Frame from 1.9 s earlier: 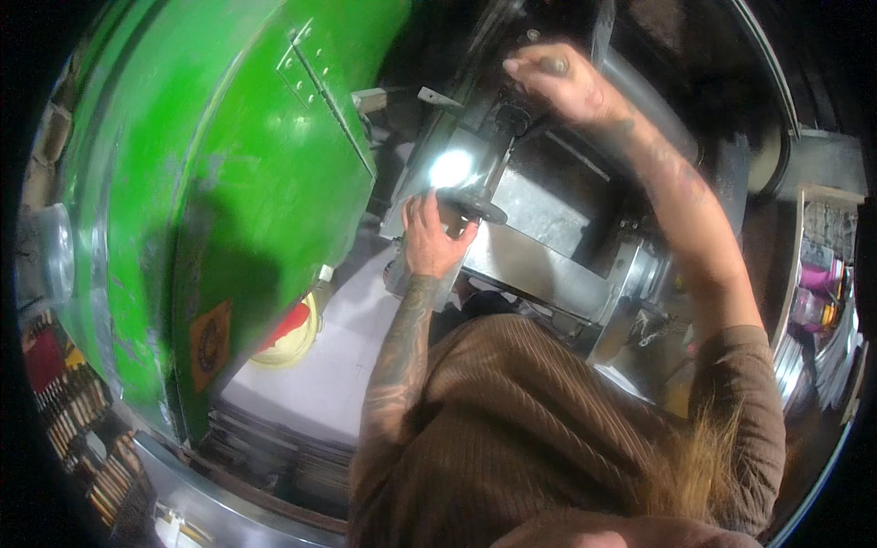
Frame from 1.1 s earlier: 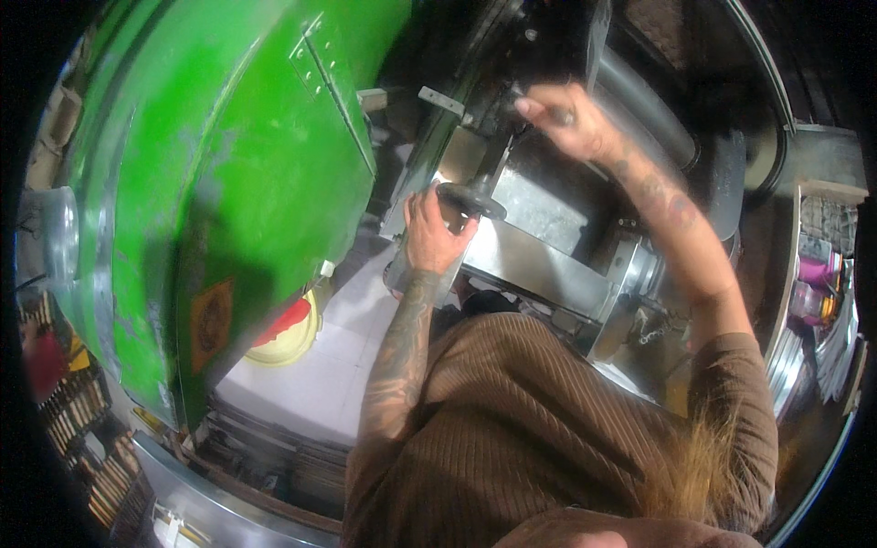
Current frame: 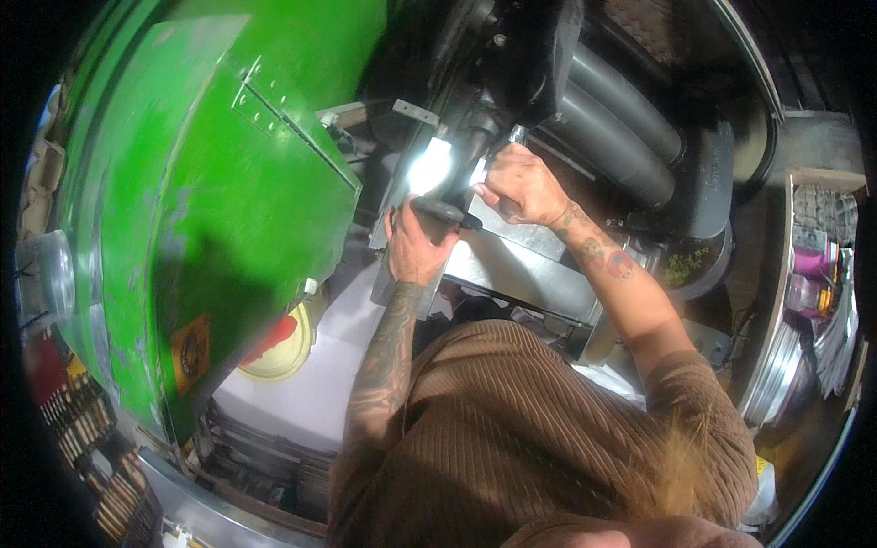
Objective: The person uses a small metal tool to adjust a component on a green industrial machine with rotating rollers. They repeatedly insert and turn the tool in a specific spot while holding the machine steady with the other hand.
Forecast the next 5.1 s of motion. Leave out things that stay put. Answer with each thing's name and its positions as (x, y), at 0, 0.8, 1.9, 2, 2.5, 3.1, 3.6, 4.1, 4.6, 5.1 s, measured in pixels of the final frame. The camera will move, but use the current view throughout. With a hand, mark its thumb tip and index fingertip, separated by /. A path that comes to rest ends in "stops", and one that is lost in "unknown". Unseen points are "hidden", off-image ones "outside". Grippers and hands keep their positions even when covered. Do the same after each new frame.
small knife with dark handle: (493, 185) (497, 145) (471, 46) (475, 33) (494, 26) (490, 54) (468, 23) (480, 23) (500, 14) (497, 68)
right hand: (482, 185)/(506, 192) (475, 149)/(497, 152) (462, 48)/(460, 48) (472, 37)/(473, 42) (485, 22)/(488, 24) (472, 48)/(488, 55) (475, 34)/(472, 27) (475, 33)/(486, 24) (493, 21)/(502, 16) (478, 72)/(489, 71)

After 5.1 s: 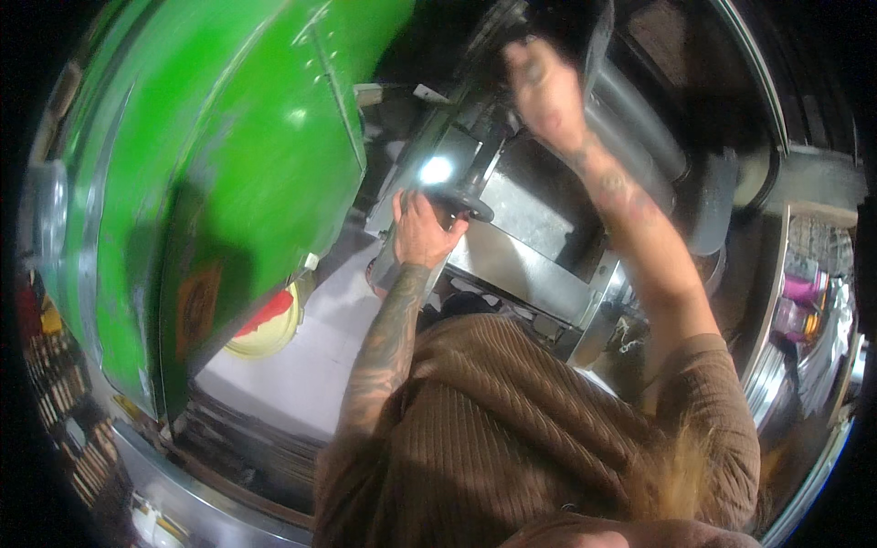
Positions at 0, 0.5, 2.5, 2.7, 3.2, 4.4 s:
small knife with dark handle: (530, 66) (593, 225) (527, 187) (509, 187) (488, 236) (485, 234)
left hand: (460, 219)/(422, 184) (447, 231)/(407, 197) (411, 211)/(410, 206) (383, 214)/(401, 208) (408, 237)/(402, 228) (447, 265)/(422, 230)
right hand: (512, 66)/(521, 67) (636, 220)/(602, 218) (514, 211)/(527, 195) (500, 218)/(514, 202) (477, 268)/(491, 252) (471, 264)/(483, 245)

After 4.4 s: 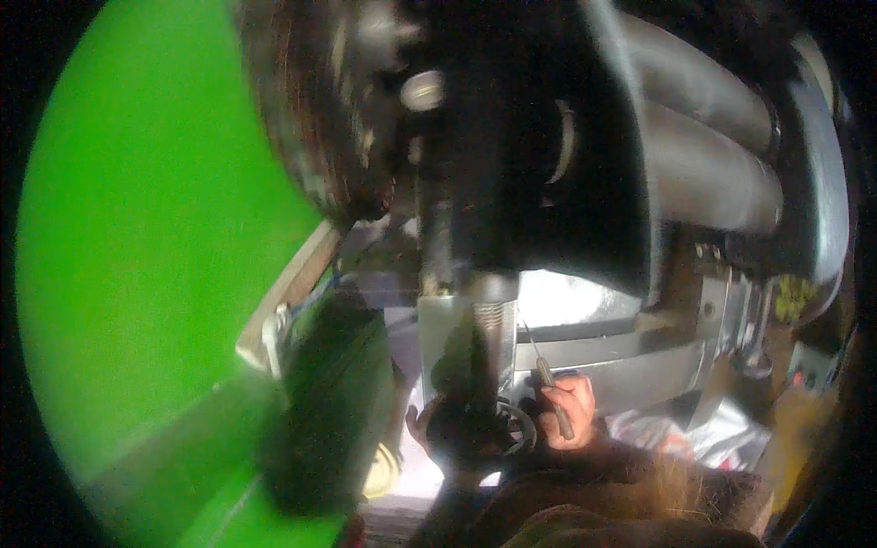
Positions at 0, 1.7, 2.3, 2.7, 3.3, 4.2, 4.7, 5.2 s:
small knife with dark handle: (544, 370) (581, 425) (563, 375) (564, 375) (567, 360) (570, 367) (579, 366) (590, 363)
left hand: (511, 427)/(466, 397) (473, 386)/(408, 370) (466, 376)/(393, 369) (469, 377)/(399, 369) (482, 417)/(434, 387) (518, 423)/(444, 388) (489, 405)/(434, 380) (496, 419)/(435, 393)
right hand: (539, 415)/(546, 393) (581, 454)/(588, 429) (554, 393)/(560, 366) (553, 390)/(556, 355) (575, 395)/(573, 375) (567, 399)/(570, 380) (564, 407)/(567, 388) (608, 349)/(599, 340)

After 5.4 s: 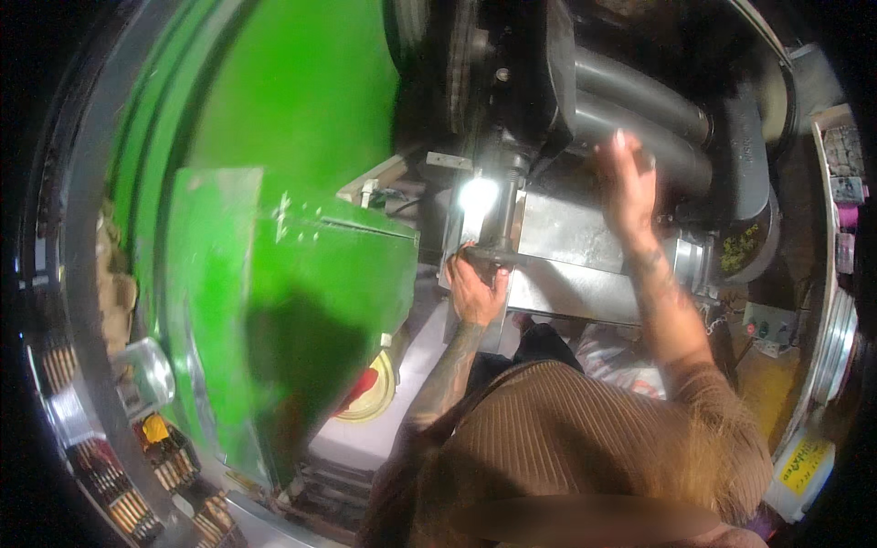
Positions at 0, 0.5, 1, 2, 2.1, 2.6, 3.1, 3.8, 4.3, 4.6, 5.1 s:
small knife with dark handle: (603, 148) (477, 94) (475, 39) (457, 61) (453, 63) (481, 39) (487, 49) (475, 57) (475, 62) (451, 87) (471, 43)
right hand: (608, 141)/(596, 154) (477, 94)/(478, 83) (474, 55)/(467, 39) (463, 70)/(446, 54) (458, 72)/(441, 56) (481, 53)/(484, 39) (489, 64)/(492, 47) (485, 70)/(472, 60) (486, 76)/(470, 66) (461, 95)/(445, 81) (478, 61)/(464, 47)

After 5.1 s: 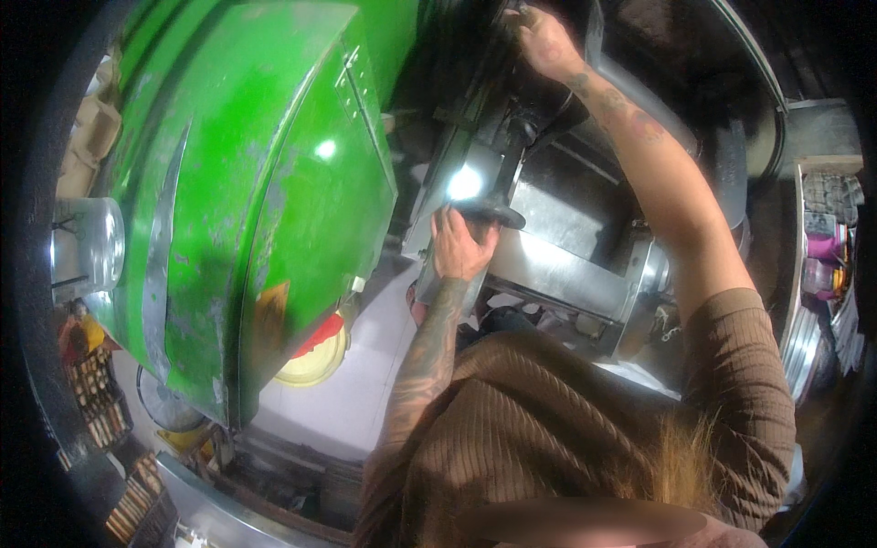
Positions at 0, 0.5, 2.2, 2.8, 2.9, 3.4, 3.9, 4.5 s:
small knife with dark handle: (515, 15) (501, 29) (580, 239) (561, 172) (558, 167) (554, 167) (551, 165) (559, 168)
left hand: (494, 226)/(455, 202) (493, 225)/(456, 205) (561, 219)/(563, 226) (550, 171)/(552, 180) (547, 165)/(551, 180) (547, 164)/(550, 175) (544, 165)/(549, 178) (552, 171)/(557, 184)
right hand: (516, 32)/(507, 17) (508, 44)/(506, 30) (610, 257)/(592, 243) (559, 194)/(539, 201) (556, 186)/(538, 197) (549, 185)/(527, 187) (545, 185)/(525, 183) (553, 193)/(533, 189)

